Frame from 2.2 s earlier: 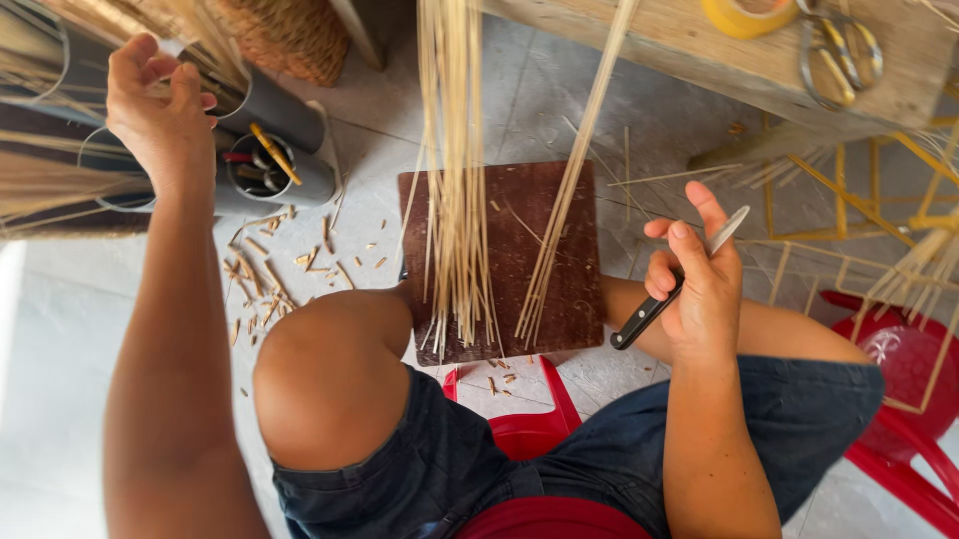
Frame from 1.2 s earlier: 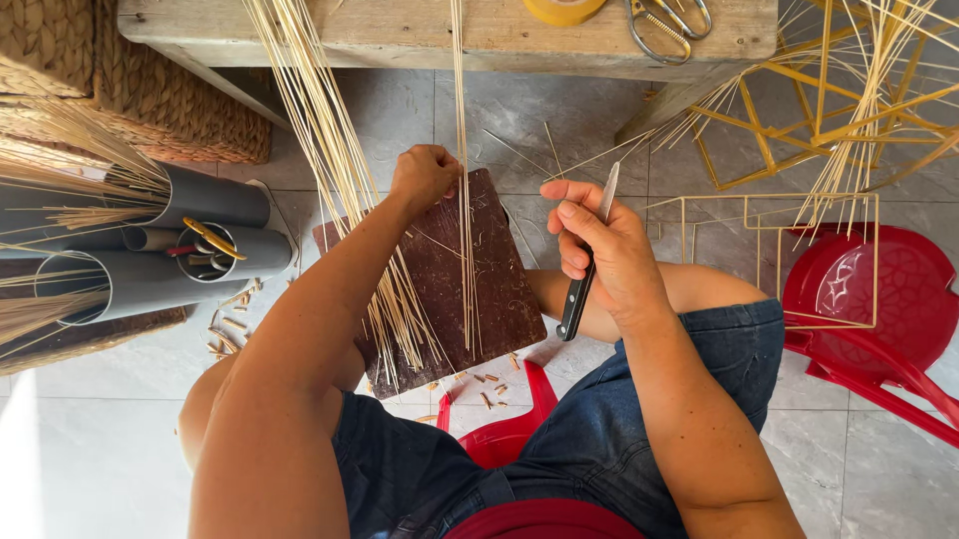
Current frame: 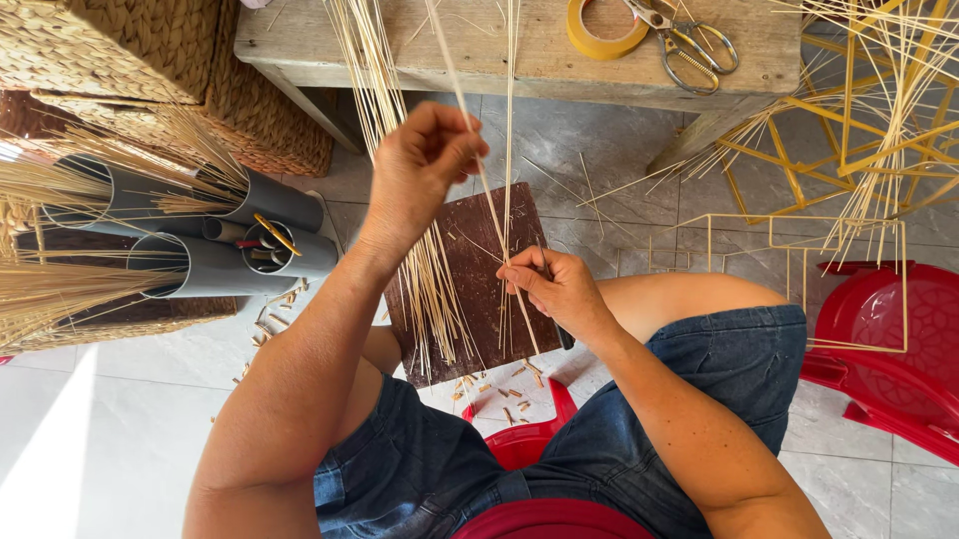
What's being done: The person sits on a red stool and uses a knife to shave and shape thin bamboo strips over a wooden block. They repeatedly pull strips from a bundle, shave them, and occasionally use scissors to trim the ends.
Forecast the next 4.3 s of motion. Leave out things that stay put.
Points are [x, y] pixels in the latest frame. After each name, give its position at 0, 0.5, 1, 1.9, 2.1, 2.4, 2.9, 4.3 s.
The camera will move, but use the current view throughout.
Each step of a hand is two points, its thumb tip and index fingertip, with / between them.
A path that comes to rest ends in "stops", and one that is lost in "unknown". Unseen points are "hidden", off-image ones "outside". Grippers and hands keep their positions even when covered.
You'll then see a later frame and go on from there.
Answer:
black-handled knife: [554, 311] [597, 272] [602, 269] [624, 263] [648, 252] [698, 234] [769, 231] [623, 269]
thin bamboo strip: [482, 177] [472, 128] [565, 170] [585, 217] [562, 218] [535, 214] [485, 207] [601, 222]
left hand: [472, 134]/[473, 133] [476, 129]/[489, 121] [523, 198]/[528, 186] [522, 252]/[524, 240] [485, 250]/[489, 239] [430, 250]/[438, 237] [358, 225]/[370, 209] [527, 263]/[534, 260]
right hand: [510, 272]/[504, 277] [591, 211]/[558, 205] [595, 229]/[581, 183] [613, 221]/[599, 203] [648, 205]/[641, 178] [709, 182]/[707, 157] [813, 175]/[813, 157] [621, 228]/[599, 213]

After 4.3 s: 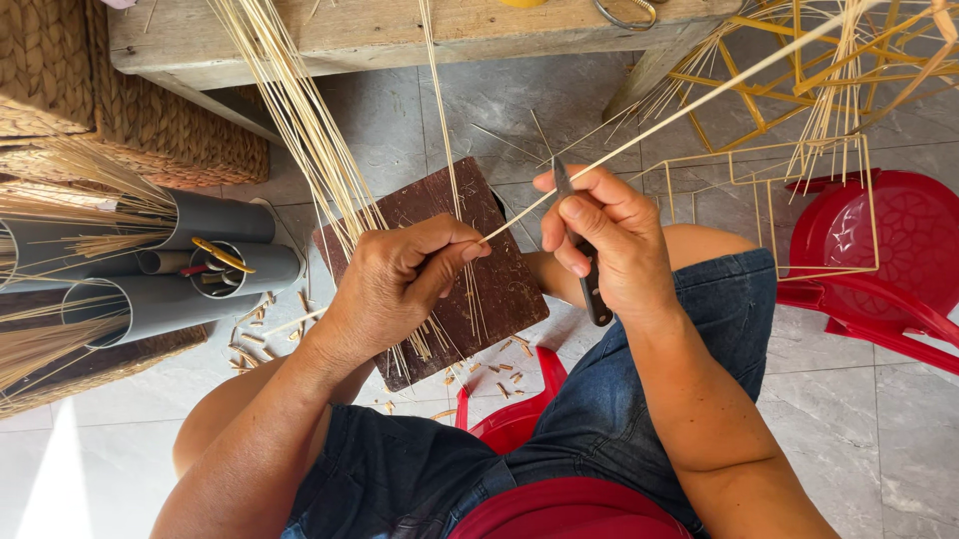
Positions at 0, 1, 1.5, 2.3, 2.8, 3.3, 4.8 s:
black-handled knife: [578, 243] [715, 184] [535, 269] [625, 221] [754, 181] [540, 266] [695, 202]
thin bamboo strip: [547, 196] [419, 187] [570, 189] [489, 231] [418, 210] [541, 190] [414, 207]
left hand: [476, 254]/[483, 249] [369, 239]/[379, 233] [476, 245]/[481, 239] [432, 267]/[440, 264] [358, 248]/[367, 244] [463, 249]/[470, 242] [386, 247]/[394, 245]
right hand: [570, 198]/[545, 185] [735, 120]/[730, 76] [515, 233]/[494, 214] [632, 170]/[608, 154] [788, 111]/[774, 89] [514, 233]/[492, 202] [726, 140]/[750, 76]

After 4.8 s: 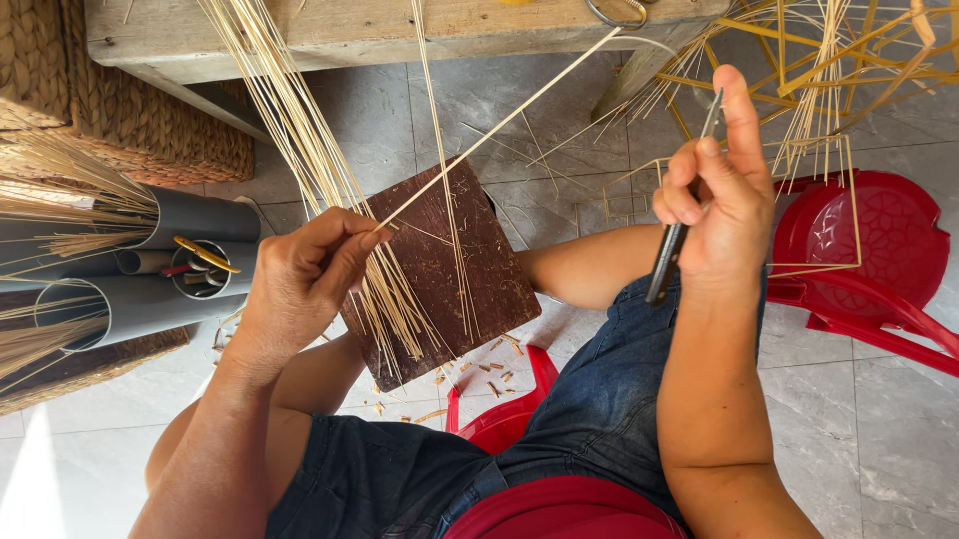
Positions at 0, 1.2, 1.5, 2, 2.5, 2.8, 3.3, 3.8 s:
black-handled knife: [686, 199] [601, 228] [614, 222] [625, 218] [572, 251] [622, 223] [570, 249] [626, 221]
thin bamboo strip: [408, 204] [455, 247] [450, 250] [418, 230] [459, 248] [437, 258] [447, 244] [424, 256]
left hand: [380, 244]/[388, 242] [448, 259]/[456, 255] [449, 263]/[456, 260] [416, 235]/[425, 240] [460, 256]/[465, 255] [443, 263]/[449, 261] [447, 250]/[452, 250] [433, 253]/[441, 254]
right hand: [717, 138]/[739, 75] [595, 181]/[576, 145] [614, 174]/[597, 140] [633, 170]/[617, 117] [554, 210]/[532, 184] [622, 178]/[603, 152] [557, 210]/[539, 166] [638, 163]/[625, 131]

